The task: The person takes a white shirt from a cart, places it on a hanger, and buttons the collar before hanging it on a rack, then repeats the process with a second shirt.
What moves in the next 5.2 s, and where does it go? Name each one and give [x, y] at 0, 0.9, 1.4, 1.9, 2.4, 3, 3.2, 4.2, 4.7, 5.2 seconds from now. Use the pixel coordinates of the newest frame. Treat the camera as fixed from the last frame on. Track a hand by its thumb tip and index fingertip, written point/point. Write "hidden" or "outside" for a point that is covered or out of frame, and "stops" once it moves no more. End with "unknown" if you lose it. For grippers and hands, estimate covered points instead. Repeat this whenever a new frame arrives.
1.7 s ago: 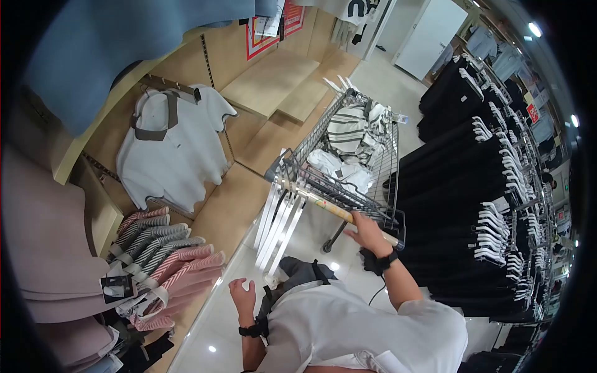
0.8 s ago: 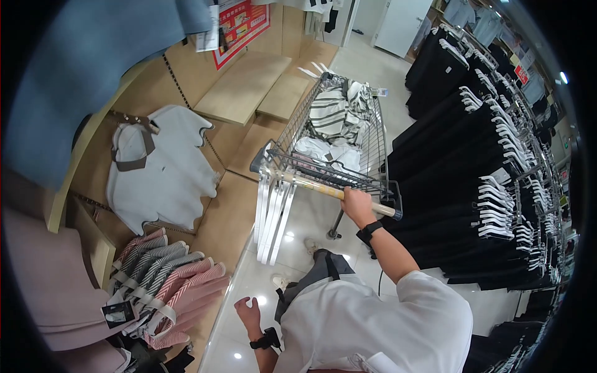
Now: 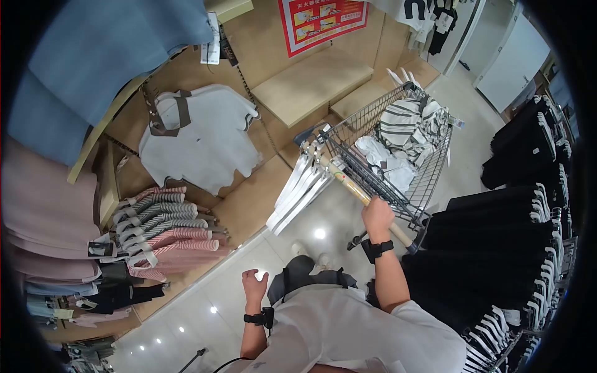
metal shopping cart: [388, 159] [387, 138] [392, 134] stops
white polo shirt with brown collar: [384, 164] [384, 164] [384, 164] [384, 164] [391, 182] [395, 170] [406, 155] [449, 67] [245, 168] [208, 272]
left hand: [267, 274]/[257, 271] [263, 244]/[260, 248] [282, 237]/[283, 240] [289, 255]/[286, 259] [295, 265]/[294, 269] [294, 248]/[293, 250] [283, 236]/[283, 239] [343, 108]/[341, 91] [166, 209]/[167, 184] [168, 275]/[164, 259]
right hand: [371, 205]/[373, 206] [372, 175]/[378, 175] [373, 165]/[380, 164] [405, 147]/[407, 153] [390, 185]/[391, 180] [419, 143]/[423, 145] [437, 111]/[439, 114] unknown

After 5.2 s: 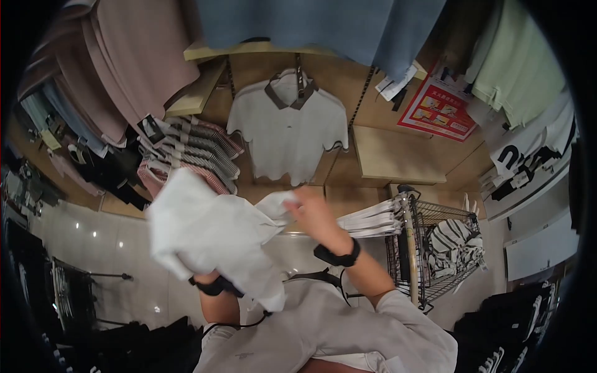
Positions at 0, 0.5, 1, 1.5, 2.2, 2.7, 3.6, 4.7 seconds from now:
white polo shirt with brown collar: [215, 233] [244, 209] [274, 227] [281, 235] [269, 241] [276, 233] [277, 241] [273, 244]
left hand: [213, 217]/[219, 199] [213, 192]/[229, 181] [193, 200]/[210, 193] [257, 226]/[271, 223] [273, 241]/[281, 224] [232, 234]/[235, 224] [245, 218]/[244, 211] [253, 230]/[253, 225]
right hand: [291, 207]/[294, 199] [272, 236]/[277, 209] [319, 204]/[309, 201] [288, 228]/[279, 227] [284, 253]/[285, 225] [304, 223]/[302, 204] [324, 250]/[322, 245] [385, 237]/[384, 241]

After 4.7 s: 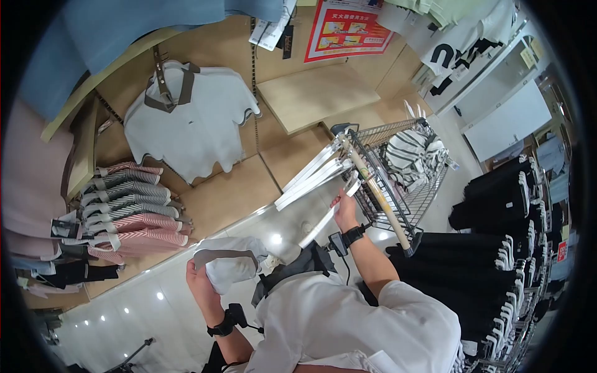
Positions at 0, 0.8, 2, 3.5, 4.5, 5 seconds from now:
white polo shirt with brown collar: [231, 261] [253, 278] [207, 321] [218, 329] [184, 329] [171, 266]
white plastic hanger: [331, 213] [345, 258] [304, 290] [187, 310] [175, 293] [172, 207]
left hand: [204, 261]/[201, 256] [217, 285]/[213, 275] [281, 336]/[253, 329] [178, 349]/[147, 343] [157, 327]/[136, 317] [129, 257]/[117, 248]
right hand: [341, 188]/[341, 192] [351, 263]/[351, 255] [290, 304]/[289, 299] [299, 258]/[293, 244] [210, 315]/[206, 297] [203, 219]/[202, 198]

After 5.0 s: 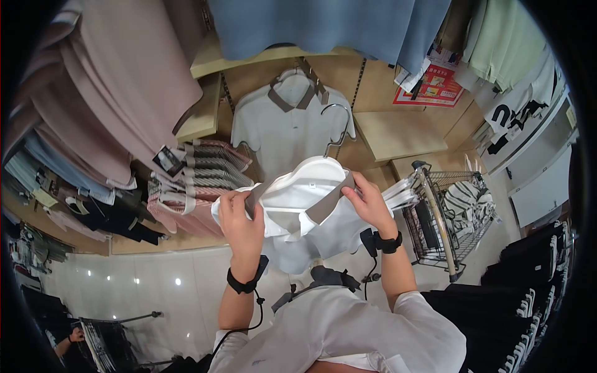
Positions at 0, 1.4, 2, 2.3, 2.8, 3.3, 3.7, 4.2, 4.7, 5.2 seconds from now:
white polo shirt with brown collar: [298, 222] [308, 160] [314, 166] [318, 167] [314, 167] [312, 168] [312, 169] [313, 169] [314, 165] [322, 160]
white plastic hanger: [310, 177] [307, 145] stops
left hand: [253, 205]/[246, 193] [299, 173]/[293, 171] [308, 189]/[300, 193] [314, 191]/[313, 189] [320, 194]/[319, 197] [323, 194]/[320, 196] [324, 195]/[321, 195] [323, 198]/[318, 204] [314, 183]/[307, 188] [324, 177]/[323, 177]
right hand: [343, 189]/[345, 175] [313, 180]/[321, 173] [318, 188]/[314, 190] [324, 191]/[321, 190] [328, 191]/[329, 195] [329, 190]/[330, 192] [328, 191]/[328, 190] [334, 183]/[332, 186] [332, 186]/[330, 191] [335, 179]/[337, 180]

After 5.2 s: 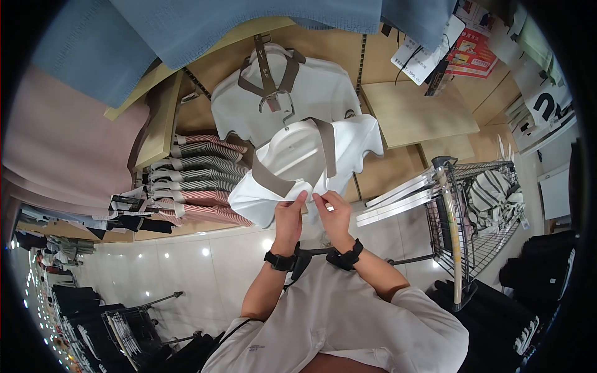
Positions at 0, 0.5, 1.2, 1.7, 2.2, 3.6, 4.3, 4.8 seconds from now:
left hand: [303, 193]/[304, 190] [311, 197]/[311, 197] [311, 196]/[309, 192] [310, 197]/[307, 195] [308, 206]/[303, 202] [314, 185]/[312, 183] [316, 187]/[313, 187] [306, 184]/[299, 185]
right hand: [316, 197]/[320, 197] [321, 196]/[323, 192] [318, 195]/[319, 190] [317, 197]/[318, 192] [329, 184]/[331, 180] [324, 190]/[325, 181] [322, 192]/[321, 183] [332, 188]/[329, 178]

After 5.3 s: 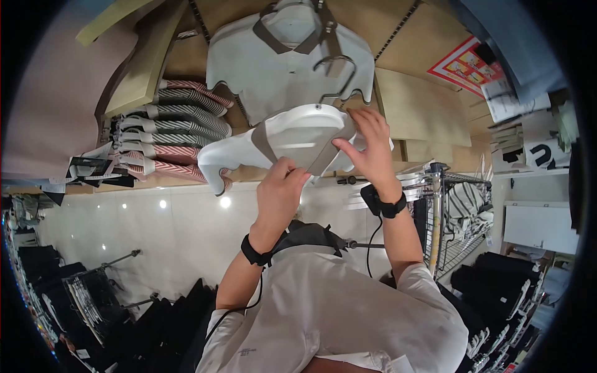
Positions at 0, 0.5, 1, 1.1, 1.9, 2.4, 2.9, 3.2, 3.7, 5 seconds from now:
white polo shirt with brown collar: [289, 147] [295, 128] [294, 85] [291, 82] stops
white plastic hanger: [312, 119] [329, 85] [316, 24] [309, 25] [298, 23] stops
left hand: [306, 175]/[302, 172] [245, 171]/[247, 157] [222, 178]/[221, 170] [220, 179]/[219, 171] [242, 177]/[243, 170] [269, 184]/[269, 181] [305, 200]/[302, 198] [341, 222]/[336, 221] [337, 245]/[331, 244] [340, 253]/[333, 250]
right hand: [339, 140]/[353, 112] [341, 100]/[348, 87] [329, 34]/[334, 26] [323, 34]/[325, 26] [386, 127]/[399, 117] [429, 266]/[434, 265] [452, 245]/[450, 245] [445, 236]/[443, 239] [435, 235]/[427, 238] [404, 241]/[402, 240]

